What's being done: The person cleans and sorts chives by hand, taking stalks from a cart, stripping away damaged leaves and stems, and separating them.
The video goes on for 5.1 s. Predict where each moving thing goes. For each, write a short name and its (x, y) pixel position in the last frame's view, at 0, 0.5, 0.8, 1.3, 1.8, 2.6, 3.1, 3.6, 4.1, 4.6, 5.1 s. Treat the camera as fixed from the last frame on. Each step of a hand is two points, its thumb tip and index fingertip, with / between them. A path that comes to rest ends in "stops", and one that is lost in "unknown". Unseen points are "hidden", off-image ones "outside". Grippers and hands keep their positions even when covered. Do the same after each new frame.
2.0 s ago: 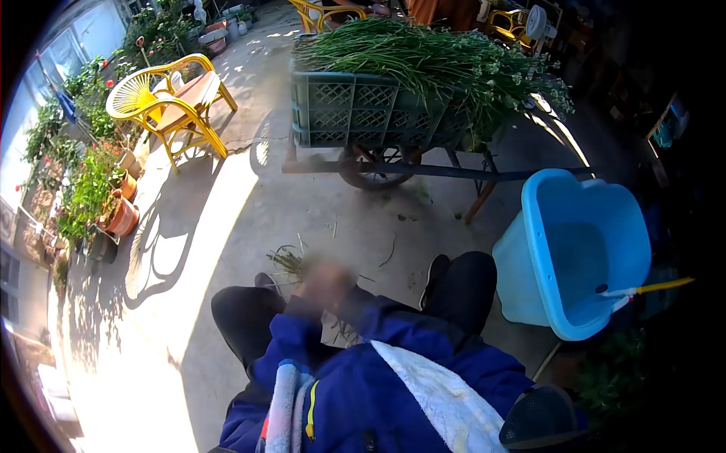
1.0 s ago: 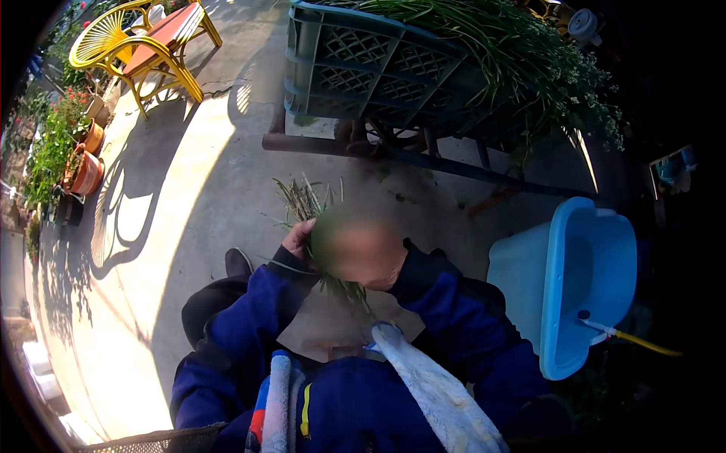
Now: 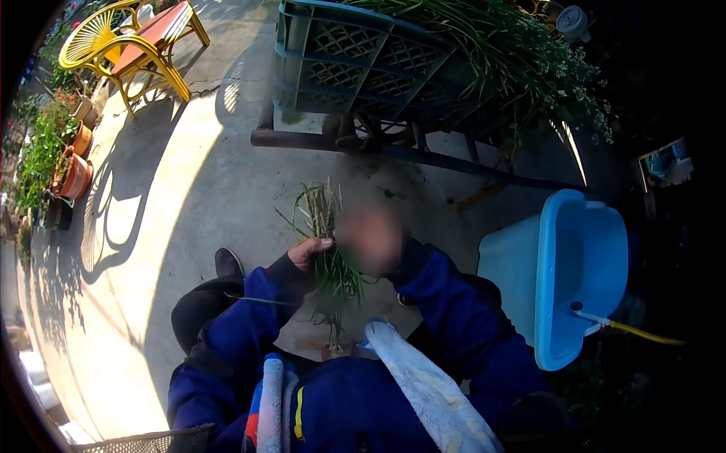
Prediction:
bunch of green chives: (334, 249) (343, 249) (346, 247) (365, 240) (444, 206) (349, 249) (346, 238) (335, 230) (327, 226) (322, 226) (279, 218)
clump of withered chive leaves: (322, 226) (328, 231) (324, 228) (326, 233) (285, 247) (333, 266) stops
left hand: (325, 242)/(347, 241) (333, 247)/(348, 242) (330, 240)/(343, 236) (325, 230)/(331, 228) (276, 211)/(276, 221) (353, 258)/(358, 243) (344, 260)/(347, 266) (340, 253)/(345, 241) (336, 239)/(337, 241) (332, 241)/(336, 231) (293, 216)/(295, 217)
right hand: (343, 237)/(348, 236) (355, 231)/(346, 221) (364, 220)/(351, 217) (379, 205)/(370, 207) (467, 167)/(464, 162) (362, 216)/(356, 218) (373, 212)/(367, 205) (361, 228)/(354, 228) (361, 230)/(352, 228) (360, 221)/(354, 219) (421, 183)/(414, 187)

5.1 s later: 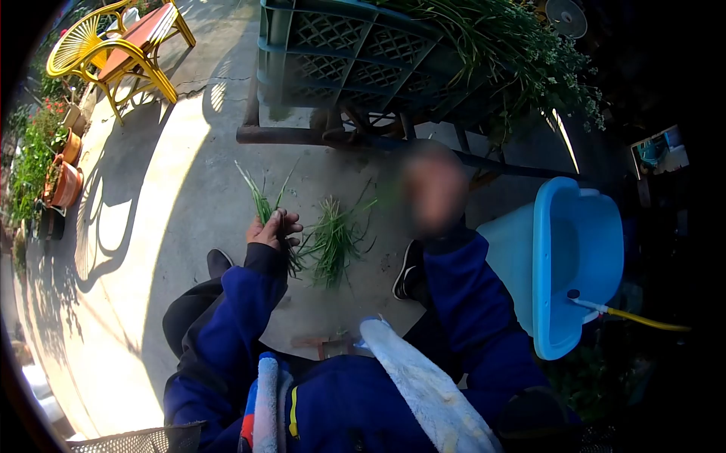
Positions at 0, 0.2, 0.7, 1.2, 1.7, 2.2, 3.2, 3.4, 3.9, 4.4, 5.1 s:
bunch of green chives: (268, 215) (283, 213) (309, 223) (297, 223) (300, 221) (293, 217) (303, 222) (301, 220) (299, 219) (300, 219) (308, 224)
left hand: (281, 213)/(284, 214) (293, 215)/(295, 214) (331, 242)/(320, 234) (325, 237)/(312, 226) (324, 234)/(313, 225) (314, 229)/(308, 224) (324, 237)/(318, 225) (323, 237)/(316, 224) (324, 236)/(315, 223) (322, 235)/(316, 224) (325, 238)/(325, 223)
right hand: (411, 173)/(403, 178) (400, 187)/(397, 190) (344, 219)/(339, 216) (336, 228)/(333, 225) (337, 227)/(332, 226) (417, 165)/(412, 170) (342, 230)/(331, 223) (341, 228)/(331, 222) (340, 231)/(330, 227) (334, 230)/(327, 228) (333, 240)/(325, 235)

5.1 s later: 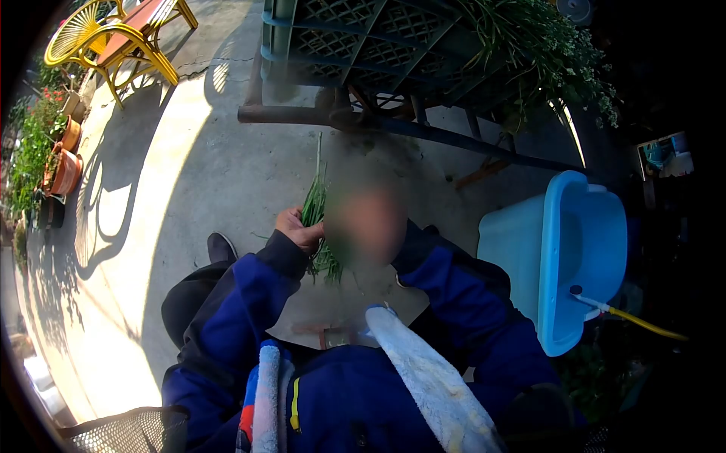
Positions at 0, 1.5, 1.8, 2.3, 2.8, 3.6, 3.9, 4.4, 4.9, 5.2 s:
bunch of green chives: (313, 208) (315, 205) (314, 205) (313, 205) (311, 207) (332, 323) (307, 312) (296, 268) (296, 325) (313, 315)
few thin chive stalks: hidden hidden hidden hidden (354, 199) (417, 308) (475, 293) (587, 371) (453, 314) (385, 281)
left hand: (331, 224)/(331, 208) (329, 219)/(334, 207) (328, 217)/(334, 209) (327, 213)/(333, 214) (331, 222)/(330, 219) (351, 337)/(349, 330) (330, 321)/(326, 319) (313, 274)/(313, 275) (326, 344)/(329, 337) (337, 327)/(342, 325)
right hand: (340, 226)/(331, 221) (345, 219)/(340, 215) (344, 218)/(337, 215) (370, 200)/(365, 201) (457, 168)/(444, 168) (493, 280)/(489, 279) (538, 283)/(532, 279) (612, 368)/(609, 360) (415, 298)/(410, 284) (370, 301)/(368, 287)

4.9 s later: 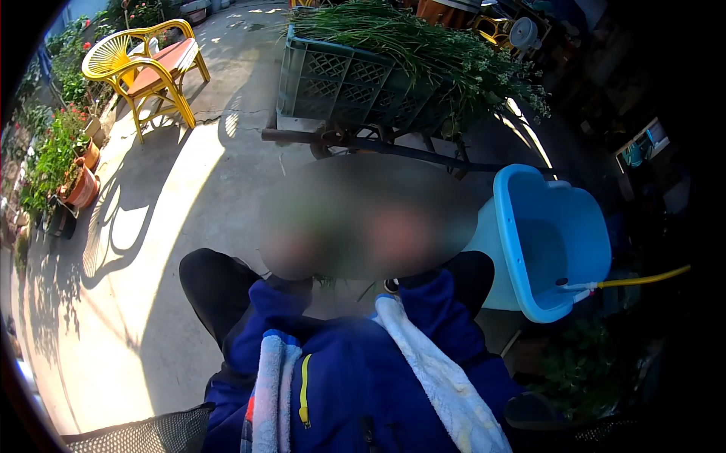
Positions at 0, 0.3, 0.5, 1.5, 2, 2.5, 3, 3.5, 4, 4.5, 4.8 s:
bunch of green chives: (302, 220) (312, 226) (316, 223) (334, 227) (326, 224) (324, 226) (305, 213) (306, 216) (288, 219) (307, 220) (297, 221)
few thin chive stalks: (398, 204) (358, 208) hidden hidden hidden (385, 217) (397, 186) (410, 176) (422, 167) (368, 216) (454, 163)
left hand: (320, 238)/(322, 230) (328, 240)/(331, 231) (329, 244)/(334, 234) (360, 236)/(359, 228) (346, 233)/(346, 232) (341, 238)/(342, 241) (334, 223)/(327, 219) (333, 223)/(327, 220) (315, 229)/(310, 227) (333, 231)/(330, 230) (322, 231)/(321, 231)
right hand: (380, 222)/(376, 212) (350, 223)/(348, 215) (358, 226)/(355, 220) (372, 222)/(370, 213) (361, 232)/(357, 227) (379, 217)/(376, 215) (385, 187)/(382, 189) (352, 213)/(349, 206) (421, 174)/(415, 173) (349, 205)/(349, 202) (437, 151)/(438, 157)

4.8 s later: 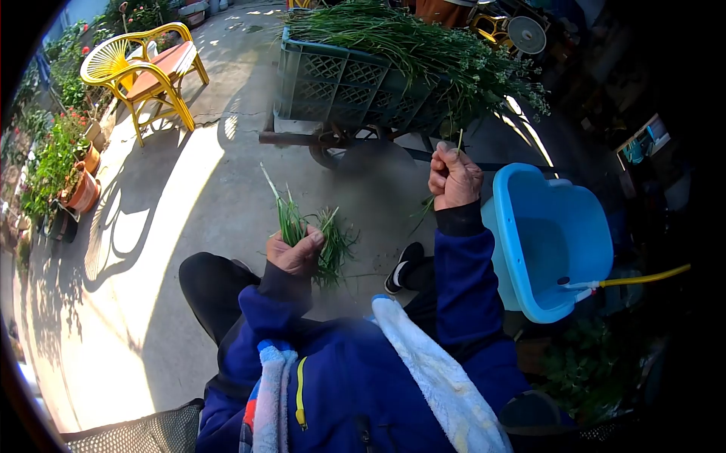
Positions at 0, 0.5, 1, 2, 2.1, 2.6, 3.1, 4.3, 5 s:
bunch of green chives: (292, 225) (305, 228) (309, 230) (296, 225) (302, 221) (330, 227) (270, 242) (292, 218) (340, 235)
few thin chive stalks: (449, 164) (367, 200) (405, 181) (482, 144) (445, 173) (357, 215) (423, 191) (400, 208) (357, 208)
left hand: (317, 235)/(316, 235) (334, 242)/(330, 239) (338, 243)/(333, 240) (316, 232)/(321, 233) (316, 229)/(327, 234) (337, 243)/(353, 247) (260, 216)/(269, 213) (311, 233)/(310, 227) (346, 256)/(354, 243)
right hand: (433, 152)/(434, 158) (359, 205)/(361, 213) (359, 225)/(356, 219) (479, 131)/(467, 132) (449, 152)/(440, 153) (349, 215)/(341, 220) (407, 200)/(402, 193) (390, 218)/(399, 204) (344, 209)/(345, 211)

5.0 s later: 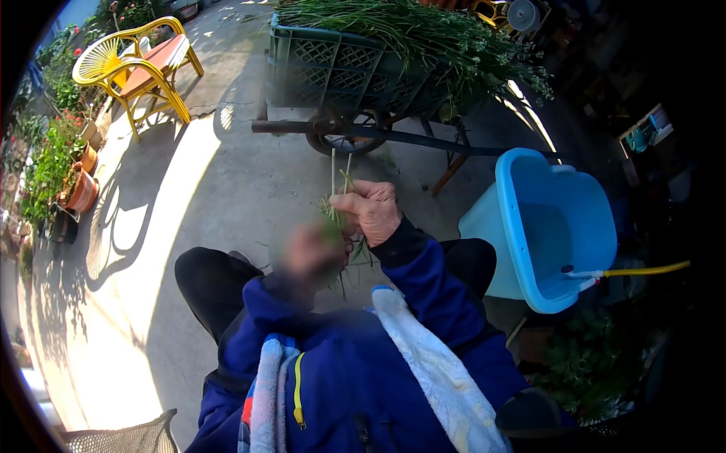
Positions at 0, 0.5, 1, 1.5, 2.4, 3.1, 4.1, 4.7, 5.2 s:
bunch of green chives: (332, 226) (306, 223) (314, 226) (305, 223) (306, 230) (319, 228) (307, 224) (314, 233) (312, 229)
few thin chive stalks: (351, 197) (370, 186) (361, 190) (354, 189) (407, 160) (363, 199) (473, 128) (420, 160) (375, 186)
left hand: (340, 248)/(348, 235) (296, 213)/(301, 209) (340, 219)/(334, 215) (328, 215)/(324, 217) (314, 220)/(316, 212) (338, 228)/(343, 223) (316, 232)/(319, 222) (317, 231)/(315, 216) (331, 230)/(333, 211)
right hand: (337, 199)/(338, 201) (354, 191)/(355, 197) (348, 187)/(356, 198) (344, 195)/(343, 200) (408, 150)/(412, 154) (351, 201)/(348, 204) (463, 133)/(467, 139) (403, 148)/(405, 159) (369, 184)/(361, 187)

